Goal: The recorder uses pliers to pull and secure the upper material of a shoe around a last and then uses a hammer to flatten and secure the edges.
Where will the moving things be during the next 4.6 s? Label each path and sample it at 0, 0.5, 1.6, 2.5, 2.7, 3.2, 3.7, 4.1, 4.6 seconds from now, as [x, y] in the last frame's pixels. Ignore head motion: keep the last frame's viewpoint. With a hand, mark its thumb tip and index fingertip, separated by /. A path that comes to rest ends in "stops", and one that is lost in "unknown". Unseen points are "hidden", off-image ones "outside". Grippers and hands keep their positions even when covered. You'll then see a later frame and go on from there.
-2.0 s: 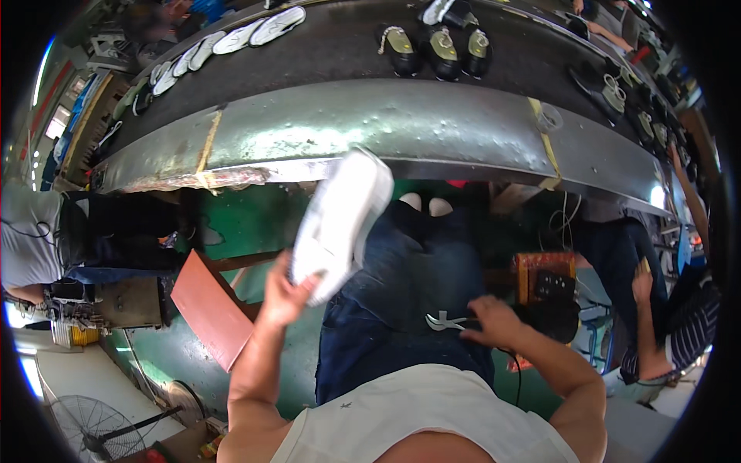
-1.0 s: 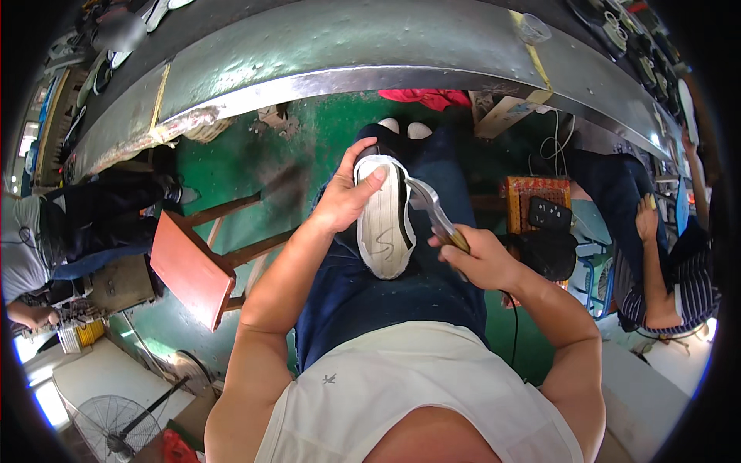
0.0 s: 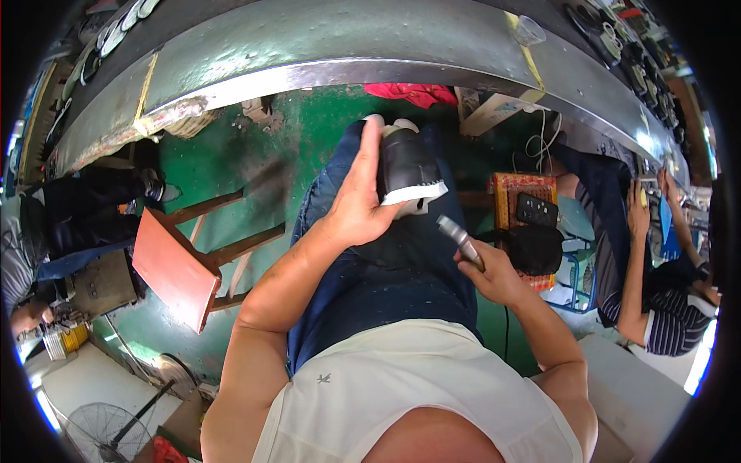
black leather shoe on a green last with white insole: [409, 171] [420, 229] [427, 196] [403, 191] [402, 191] [400, 169] [402, 184] [403, 212] [411, 213]
metal lasting pliers with hammer head: [462, 241] [435, 272] [435, 272] [435, 272] [435, 272] [435, 272] [434, 270] [463, 239] [423, 221]
left hand: [405, 194]/[372, 119] [420, 274]/[412, 187] [434, 227]/[418, 155] [415, 241]/[394, 189] [414, 237]/[391, 185] [392, 201]/[382, 142] [399, 180]/[391, 167] [385, 214]/[398, 202] [392, 222]/[392, 200]
right hand: [460, 272]/[453, 244] [434, 211]/[410, 219] [431, 191]/[420, 199] [414, 196]/[418, 168] [413, 189]/[403, 159] [408, 194]/[404, 132] [446, 290]/[451, 261] [466, 271]/[463, 268] [450, 232]/[449, 217]

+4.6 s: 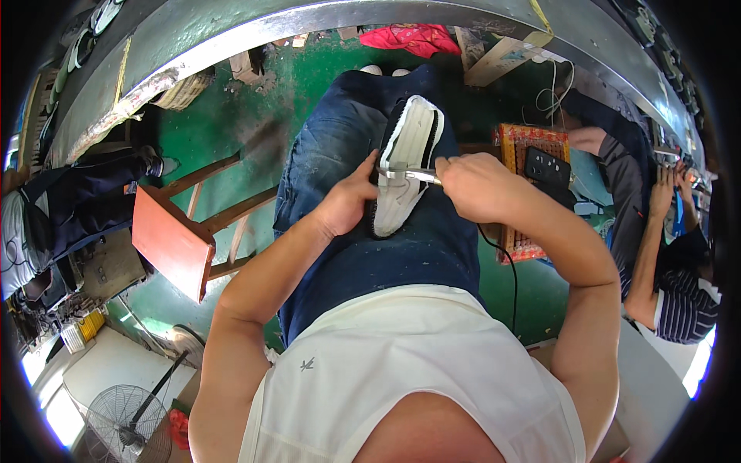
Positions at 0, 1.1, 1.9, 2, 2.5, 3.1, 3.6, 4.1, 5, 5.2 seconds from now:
black leather shoe on a green last with white insole: [405, 166] [405, 161] [395, 139] [389, 129] [397, 171] [402, 168] [413, 168] [400, 162] stops
metal lasting pliers with hammer head: [419, 175] [423, 118] [465, 165] [475, 164] [452, 167] [433, 177] [444, 155] [419, 164] [423, 161] [441, 163]
left hand: [383, 176]/[385, 152] [398, 169]/[400, 135] [359, 188]/[356, 122] [357, 153]/[332, 93] [399, 160]/[398, 127] [385, 144]/[375, 154] [401, 147]/[387, 158] [392, 134]/[393, 124] [404, 124]/[402, 125] [408, 129]/[403, 131]
right hand: [448, 187]/[448, 170] [435, 132]/[443, 140] [466, 175]/[456, 188] [482, 171]/[464, 181] [455, 200]/[456, 194] [450, 199]/[457, 194] [458, 180]/[469, 191] [422, 189]/[433, 190] [418, 177]/[413, 185] [449, 181]/[434, 186]

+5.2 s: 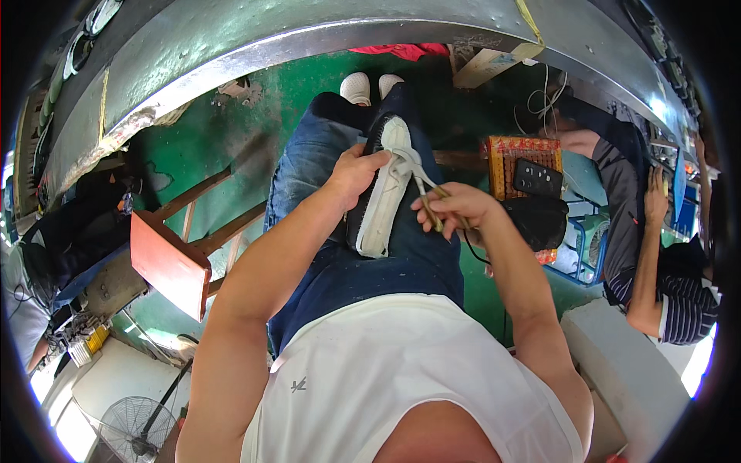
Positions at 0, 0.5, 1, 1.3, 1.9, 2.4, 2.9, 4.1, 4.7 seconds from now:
black leather shoe on a green last with white insole: [380, 188] [383, 192] [379, 191] [383, 190] [382, 188] [394, 188] [397, 186] [390, 191] [377, 175]
metal lasting pliers with hammer head: [424, 185] [406, 128] [436, 183] [404, 207] [409, 204] [427, 212] [430, 215] [422, 208] [452, 195]
left hand: [389, 152]/[386, 151] [396, 161]/[384, 153] [400, 160]/[385, 151] [401, 162]/[390, 153] [391, 164]/[380, 155] [398, 198]/[383, 156] [401, 194]/[377, 150] [394, 242]/[358, 175] [375, 203]/[366, 155]
right hand: [432, 204]/[418, 208] [420, 160]/[433, 171] [448, 217]/[452, 215] [430, 223]/[422, 194] [416, 219]/[425, 207] [438, 233]/[442, 221] [445, 241]/[449, 228] [418, 226]/[432, 223] [452, 206]/[442, 220]

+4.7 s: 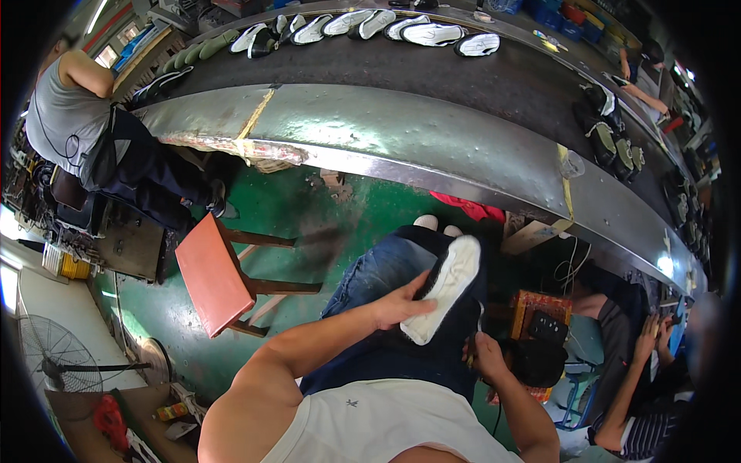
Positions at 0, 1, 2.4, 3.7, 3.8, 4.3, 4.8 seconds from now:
black leather shoe on a green last with white insole: [441, 289] [434, 210] [448, 203] [603, 137] [614, 148] stops
metal lasting pliers with hammer head: [478, 330] [451, 356] stops
black leather shoe on a green last with white insole: [374, 23] [374, 23] [374, 23] [374, 23] [374, 23] [374, 23] [449, 19]
left hand: [437, 304]/[435, 275] [406, 210]/[446, 227] [424, 184]/[462, 189] [435, 215]/[437, 217] [444, 196]/[449, 198] [392, 56]/[388, 60] [420, 41]/[390, 32]
right hand: [479, 334]/[466, 345] [460, 334]/[464, 322] [432, 242]/[446, 214] [612, 122]/[604, 123] [624, 139]/[619, 140] [604, 151]/[605, 135] [530, 180]/[533, 159]

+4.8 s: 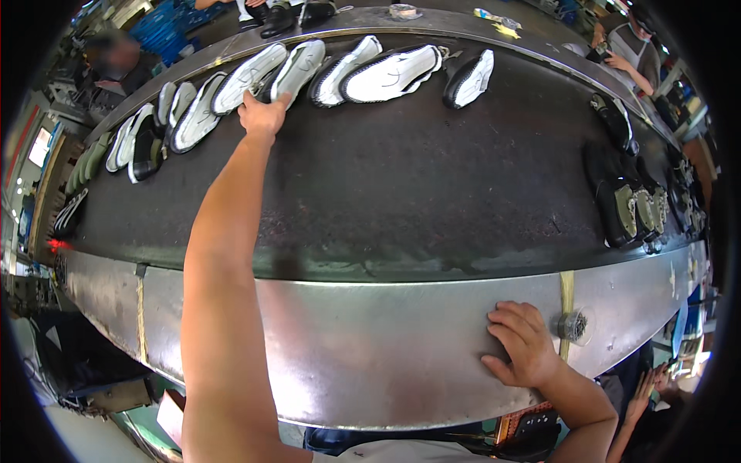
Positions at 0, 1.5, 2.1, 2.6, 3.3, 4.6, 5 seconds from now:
black leather shoe on a green last with white insole: [294, 73] [189, 170] outside outside outside outside outside
left hand: [289, 95]/[245, 94] [203, 154]/[171, 123] [359, 461]/[353, 435] outside/[387, 438] outside outside [349, 452]/[347, 428]
right hand: [488, 358]/[494, 327] [458, 344]/[464, 327] outside/[378, 448] outside/[395, 442] [432, 459]/outside outside outside

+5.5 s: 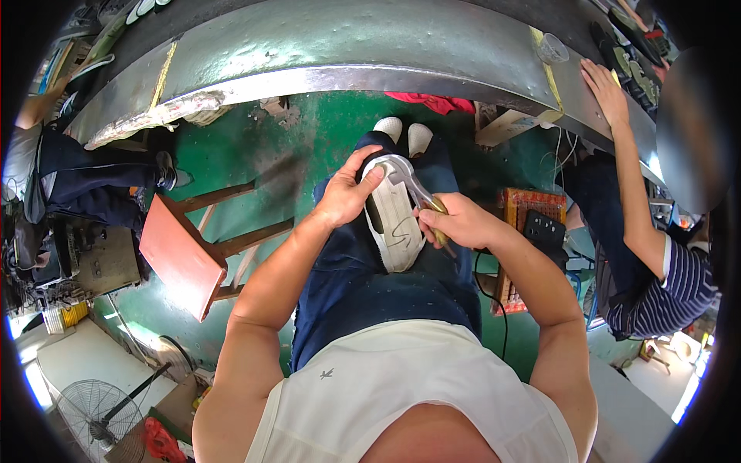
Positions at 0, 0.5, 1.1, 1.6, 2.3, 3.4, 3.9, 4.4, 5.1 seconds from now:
metal lasting pliers with hammer head: [420, 197] [412, 195] [397, 159] [435, 210] [444, 225] [423, 242] [442, 215] [454, 184] [449, 230]
black leather shoe on a green last with white insole: [391, 208] [396, 211] [394, 212] [395, 212] [397, 214] [423, 216] [422, 216] [426, 217] [428, 219]
left hand: [383, 171]/[381, 151] [382, 169]/[381, 152] [382, 176]/[375, 150] [375, 212]/[377, 190] [377, 230]/[388, 211] [388, 205]/[396, 203] [408, 223]/[407, 194] [422, 229]/[428, 195] [406, 257]/[399, 202]
right hand: [420, 216]/[421, 224] [430, 222]/[439, 218] [411, 190]/[425, 187] [415, 215]/[421, 220] [420, 246]/[423, 235] [444, 265]/[445, 252] [458, 236]/[458, 220] [455, 207]/[461, 207] [455, 251]/[459, 253]

